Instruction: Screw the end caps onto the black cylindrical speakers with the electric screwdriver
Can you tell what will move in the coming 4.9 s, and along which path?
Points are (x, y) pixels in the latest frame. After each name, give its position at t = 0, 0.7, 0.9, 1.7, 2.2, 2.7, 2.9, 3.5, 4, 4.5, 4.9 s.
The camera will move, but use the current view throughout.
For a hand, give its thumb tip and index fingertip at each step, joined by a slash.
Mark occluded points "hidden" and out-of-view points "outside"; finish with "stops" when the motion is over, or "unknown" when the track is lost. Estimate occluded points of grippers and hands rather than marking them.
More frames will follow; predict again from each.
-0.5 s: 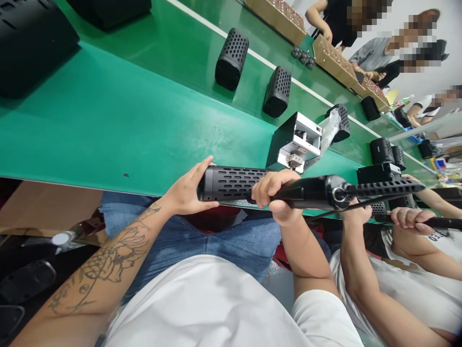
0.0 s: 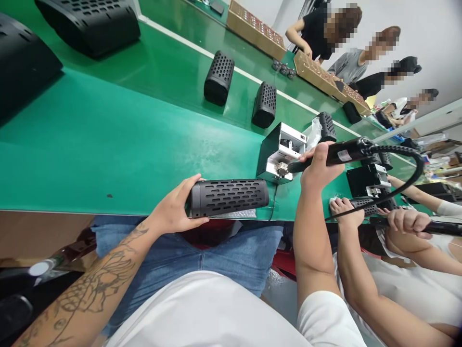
black electric screwdriver: (334, 155) (330, 162) (333, 168) (234, 215) (233, 220) (344, 219) (321, 185) (317, 186) (333, 160) (334, 173) (337, 214)
black cylindrical speaker: (230, 197) (226, 198) (226, 199) (217, 199) (217, 200) (206, 179) (179, 94) (197, 68) stops
black cylindrical speaker: (219, 77) (219, 77) (219, 77) (219, 77) (219, 77) (219, 77) (219, 77) (219, 77) (213, 111) (227, 201) (228, 201)
left hand: (206, 215)/(200, 174) (207, 215)/(202, 174) (208, 215)/(203, 174) (213, 219)/(205, 174) (215, 222)/(206, 173) (192, 200)/(179, 165) (182, 128)/(149, 102) (246, 105)/(222, 82) (202, 140)/(177, 107) (201, 216)/(200, 178) (201, 217)/(201, 179)
right hand: (320, 140)/(317, 150) (325, 148)/(320, 159) (331, 152)/(324, 163) (183, 242)/(214, 212) (184, 253)/(207, 227) (351, 249)/(307, 210) (351, 195)/(316, 170) (343, 195)/(314, 178) (342, 153)/(325, 152) (352, 166)/(329, 163) (357, 237)/(315, 201)

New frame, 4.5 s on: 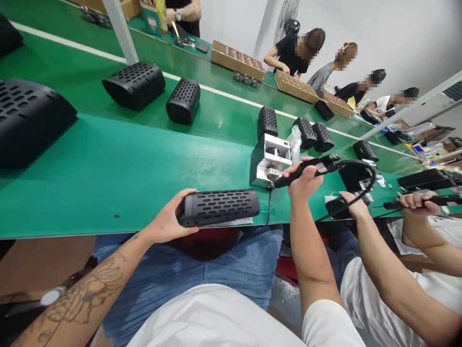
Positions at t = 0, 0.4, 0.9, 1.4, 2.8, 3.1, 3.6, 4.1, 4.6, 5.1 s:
black electric screwdriver: (308, 171) (307, 204) (294, 210) (324, 195) (263, 213) (255, 211) (261, 212) (303, 162) (273, 211) (214, 217)
left hand: (200, 226)/(197, 192) (200, 228)/(198, 192) (201, 229)/(198, 192) (202, 230)/(200, 195) (206, 231)/(201, 192) (206, 231)/(202, 192) (206, 231)/(201, 191) (205, 230)/(200, 193) (208, 232)/(202, 192) (211, 233)/(204, 191)
right hand: (318, 163)/(305, 163) (321, 220)/(291, 197) (296, 226)/(277, 211) (334, 199)/(305, 185) (265, 232)/(249, 210) (251, 232)/(242, 215) (262, 232)/(246, 213) (312, 151)/(297, 155) (292, 231)/(257, 200) (199, 245)/(200, 221)

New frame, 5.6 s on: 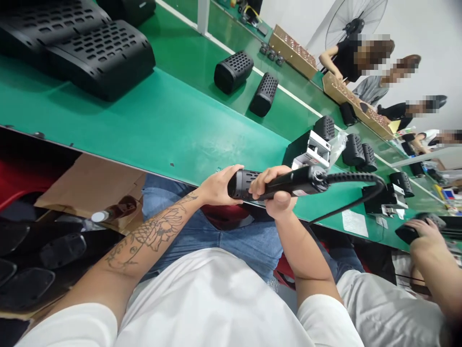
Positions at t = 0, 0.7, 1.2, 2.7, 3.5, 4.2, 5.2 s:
black electric screwdriver: (292, 183) (415, 246) (397, 232) (368, 202) (346, 187) (350, 163) (325, 174)
black cylindrical speaker: (254, 185) (259, 187) (272, 178) (265, 180) (265, 181) (261, 180) (259, 180)
left hand: (242, 202)/(243, 168) (258, 204)/(281, 191) (290, 205)/(292, 198) (247, 185)/(257, 169) (247, 187)/(258, 171) (241, 192)/(245, 161) (242, 194)/(246, 160)
right hand: (279, 196)/(268, 182) outside/(430, 238) (440, 270)/(402, 218) (383, 212)/(346, 191) (345, 195)/(322, 189) (360, 153)/(341, 157) (319, 179)/(301, 178)

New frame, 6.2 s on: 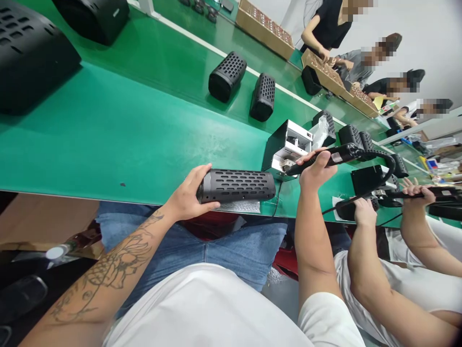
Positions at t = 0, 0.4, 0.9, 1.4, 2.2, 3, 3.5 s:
black electric screwdriver: (325, 159) (341, 167) (343, 214) (346, 289) (344, 324) (255, 199) (239, 203)
black cylindrical speaker: (237, 185) (237, 184) (241, 191) (241, 191) (241, 191) (230, 191) (228, 192)
left hand: (219, 204)/(212, 165) (220, 200)/(212, 164) (244, 220)/(251, 209) (236, 262)/(235, 268) (237, 271)/(230, 288) (218, 211)/(219, 171) (222, 216)/(222, 170)
right hand: (339, 149)/(318, 154) (380, 157)/(345, 155) (394, 239)/(340, 203) (352, 333)/(328, 307) (353, 343)/outside (242, 229)/(227, 197) (221, 222)/(220, 198)

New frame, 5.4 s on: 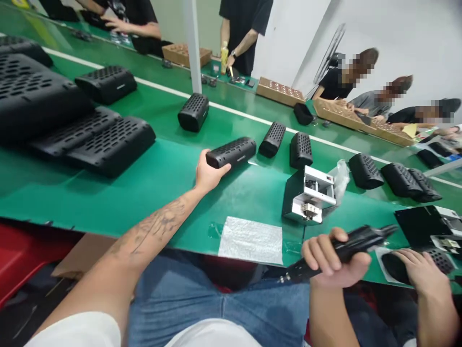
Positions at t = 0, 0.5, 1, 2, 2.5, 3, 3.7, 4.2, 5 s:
black electric screwdriver: (336, 254) (360, 242) (383, 230) (400, 300) (369, 281) (358, 280) (361, 216) (338, 277) (316, 267)
black cylindrical speaker: (232, 152) (255, 159) stops
black cylindrical speaker: (272, 140) (272, 140) (257, 155) (258, 244) (257, 242) (256, 242) (256, 239) stops
left hand: (229, 167)/(210, 151) (278, 157)/(263, 136) (244, 173)/(229, 153) (234, 255)/(236, 219) (234, 255)/(236, 220) stops

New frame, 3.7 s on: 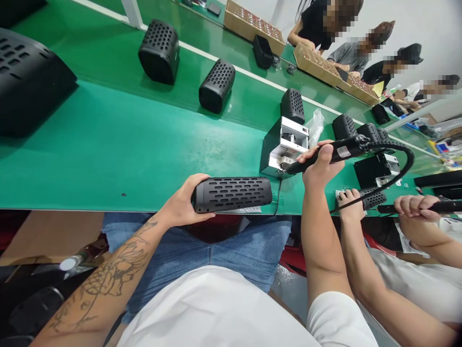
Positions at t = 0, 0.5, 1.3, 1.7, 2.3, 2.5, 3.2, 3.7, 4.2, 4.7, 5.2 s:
black electric screwdriver: (328, 155) (304, 197) (285, 198) (334, 144) (340, 179) (324, 202) (320, 235) (290, 302) (274, 309) (264, 319) (226, 229)
left hand: (213, 212)/(208, 177) (214, 213)/(210, 176) (214, 215)/(209, 174) (214, 213)/(209, 176) (219, 218)/(212, 177) (232, 218)/(235, 197) (229, 232)/(230, 235) (215, 214)/(221, 217) (218, 211)/(221, 217) (215, 229)/(222, 227) (214, 218)/(210, 179)
right hand: (328, 142)/(321, 147) (298, 215)/(277, 193) (253, 224)/(251, 203) (336, 126)/(320, 139) (384, 169)/(339, 161) (379, 222)/(322, 186) (377, 285)/(326, 228) outside outside outside/(267, 334) (212, 255)/(208, 216)

